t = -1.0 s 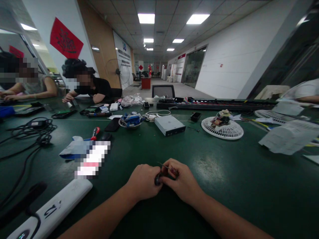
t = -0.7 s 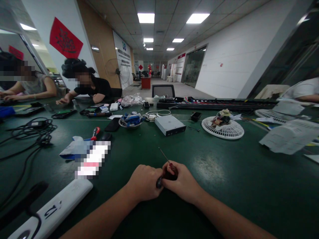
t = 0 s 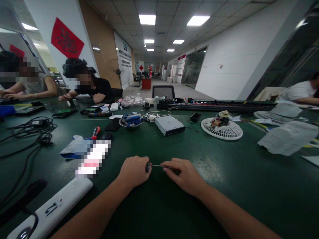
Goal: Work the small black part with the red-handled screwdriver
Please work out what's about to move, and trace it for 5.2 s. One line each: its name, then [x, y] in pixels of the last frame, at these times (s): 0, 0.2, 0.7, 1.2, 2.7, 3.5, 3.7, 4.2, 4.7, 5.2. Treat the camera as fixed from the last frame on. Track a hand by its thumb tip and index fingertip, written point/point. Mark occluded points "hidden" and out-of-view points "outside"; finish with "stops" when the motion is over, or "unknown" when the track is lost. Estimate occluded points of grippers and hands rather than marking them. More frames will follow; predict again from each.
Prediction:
red-handled screwdriver: [165, 167] [165, 170] [166, 167] [158, 179] [182, 157] [174, 156] [171, 157] [174, 161] [177, 167] [177, 157]
black cylindrical part: [147, 167] [148, 168] [147, 167] [143, 162] [143, 162] [150, 162] [151, 164] [154, 168] [156, 169] [159, 173]
small round dark cap: [150, 167] [150, 168] [156, 173] [156, 173] [156, 173] [169, 164] [167, 165] [163, 168] [164, 168] [164, 173]
left hand: [150, 165]/[146, 169] [150, 167]/[146, 170] [149, 165]/[146, 169] [146, 160]/[142, 164] [146, 161]/[142, 166] [148, 168]/[152, 162] [148, 169]/[154, 159] [154, 173]/[156, 166] [160, 176]/[161, 165] [158, 172]/[164, 169]
right hand: [166, 170]/[160, 166] [165, 173]/[160, 171] [165, 168]/[165, 172] [165, 182]/[160, 185] [176, 160]/[186, 170] [171, 167]/[170, 163] [168, 169]/[167, 166] [165, 168]/[165, 167] [167, 170]/[182, 175] [165, 173]/[174, 172]

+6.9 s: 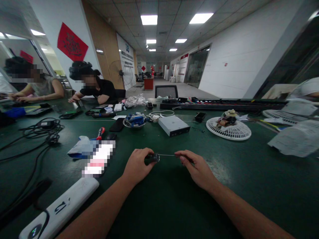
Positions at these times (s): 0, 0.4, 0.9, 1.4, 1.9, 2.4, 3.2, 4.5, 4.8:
red-handled screwdriver: [177, 156] [179, 156] [179, 155] [178, 157] [178, 158] [179, 160] [190, 153] [194, 165] [189, 159]
black cylindrical part: [152, 158] [152, 158] [153, 160] [152, 159] [152, 159] [152, 159] [149, 152] [163, 169] [165, 170]
small round dark cap: [158, 158] [158, 157] [160, 159] [159, 158] [159, 158] [161, 158] [175, 166] [170, 169] [170, 169]
left hand: [154, 161]/[154, 155] [154, 162]/[155, 154] [155, 163]/[156, 156] [155, 162]/[156, 156] [154, 162]/[156, 156] [155, 162]/[157, 156] [152, 155]/[149, 147] [166, 175]/[168, 165] [165, 174]/[170, 166]
right hand: [181, 157]/[174, 155] [182, 156]/[176, 156] [183, 155]/[176, 155] [180, 156]/[175, 156] [181, 156]/[175, 157] [181, 157]/[175, 157] [192, 148]/[189, 162] [172, 168]/[189, 169] [170, 171]/[182, 169]

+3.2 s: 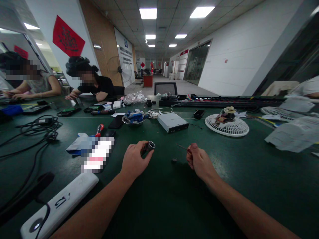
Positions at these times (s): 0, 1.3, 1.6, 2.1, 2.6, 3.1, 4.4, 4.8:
red-handled screwdriver: [188, 149] [192, 160] [188, 155] [183, 156] [181, 151] [176, 152] [177, 156] [176, 150]
black cylindrical part: [148, 148] [162, 165] [163, 166] [166, 170] [152, 153] [150, 154] [153, 158] [148, 152]
small round dark cap: [174, 161] [168, 164] [168, 165] [169, 169] [159, 152] [157, 153] [167, 158] [167, 158]
left hand: [151, 151]/[148, 144] [165, 171]/[167, 161] [164, 169]/[169, 161] [164, 171]/[170, 166] [154, 157]/[156, 149] [153, 157]/[154, 150] [155, 160]/[158, 153] [152, 153]/[151, 147]
right hand: [190, 144]/[188, 158] [171, 163]/[187, 164] [168, 166]/[180, 164] [169, 171]/[179, 166] [184, 146]/[179, 156] [177, 153]/[174, 152] [176, 154]/[174, 158] [172, 158]/[176, 158]

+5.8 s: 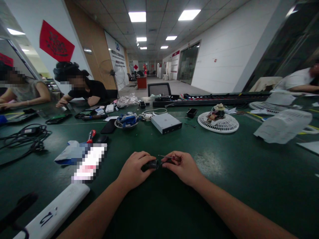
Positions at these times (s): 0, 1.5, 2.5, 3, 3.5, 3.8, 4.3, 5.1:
red-handled screwdriver: [171, 158] [164, 158] [169, 159] [169, 159] [159, 172] [166, 161] [166, 158] [166, 157]
black cylindrical part: [150, 165] [154, 167] [145, 161] [147, 162] [141, 157] [145, 161] [153, 170] [153, 167]
small round dark cap: [161, 165] [161, 166] [152, 159] [158, 178] [160, 174] [161, 172] [161, 169] [161, 167]
left hand: [152, 168]/[156, 160] [156, 173]/[159, 162] [149, 163]/[151, 156] [150, 164]/[153, 158] [144, 158]/[144, 153] [147, 163]/[149, 156] [157, 174]/[160, 167] [157, 173]/[160, 163]
right hand: [163, 166]/[163, 161] [165, 162]/[169, 167] [170, 159]/[166, 159] [169, 159]/[167, 162] [161, 196]/[162, 183] [161, 175]/[163, 170] [164, 168]/[165, 166] [163, 166]/[169, 166]

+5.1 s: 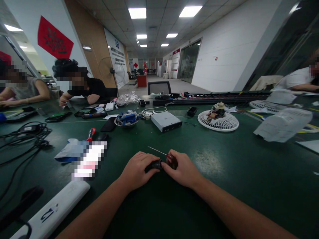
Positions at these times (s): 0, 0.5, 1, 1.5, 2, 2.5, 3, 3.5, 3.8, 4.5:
red-handled screwdriver: [166, 155] [167, 153] [168, 155] [169, 154] [169, 156] [169, 157] [165, 155] [171, 149] [173, 148] [167, 155]
black cylindrical part: [153, 165] [142, 155] [146, 159] [145, 159] [146, 159] [147, 159] [144, 156] [147, 160] [150, 163] [152, 165]
small round dark cap: [161, 165] [149, 154] [152, 157] [152, 158] [153, 158] [154, 158] [163, 163] [166, 159] [166, 158] [160, 164]
left hand: [157, 170]/[160, 161] [147, 159]/[147, 151] [149, 162]/[151, 155] [150, 162]/[151, 155] [150, 163]/[152, 156] [150, 163]/[153, 156] [147, 158]/[147, 151] [150, 163]/[152, 155] [153, 167]/[156, 160] [157, 170]/[159, 161]
right hand: [163, 164]/[169, 164] [169, 155]/[163, 151] [170, 156]/[164, 156] [169, 156]/[165, 156] [169, 157]/[167, 157] [169, 159]/[169, 161] [165, 168]/[166, 162] [167, 156]/[172, 159] [167, 157]/[174, 158] [163, 164]/[163, 162]

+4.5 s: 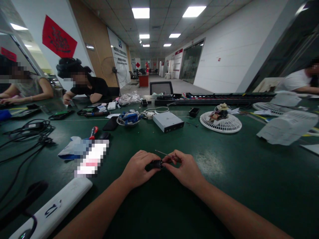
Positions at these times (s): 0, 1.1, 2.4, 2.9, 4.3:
red-handled screwdriver: [168, 155] [170, 156] [170, 155] [170, 155] [176, 147]
black cylindrical part: [154, 165] [156, 168] [148, 159] [148, 159] [142, 146]
small round dark cap: [162, 163] [162, 167] [154, 157] [155, 157] [146, 147]
left hand: [158, 170]/[161, 161] [159, 172]/[165, 165] [151, 161]/[154, 154] [151, 161]/[156, 153] [142, 147]/[143, 140]
right hand: [165, 164]/[165, 162] [164, 166]/[174, 167] [171, 156]/[167, 156] [170, 157]/[167, 158] [170, 154]/[174, 156]

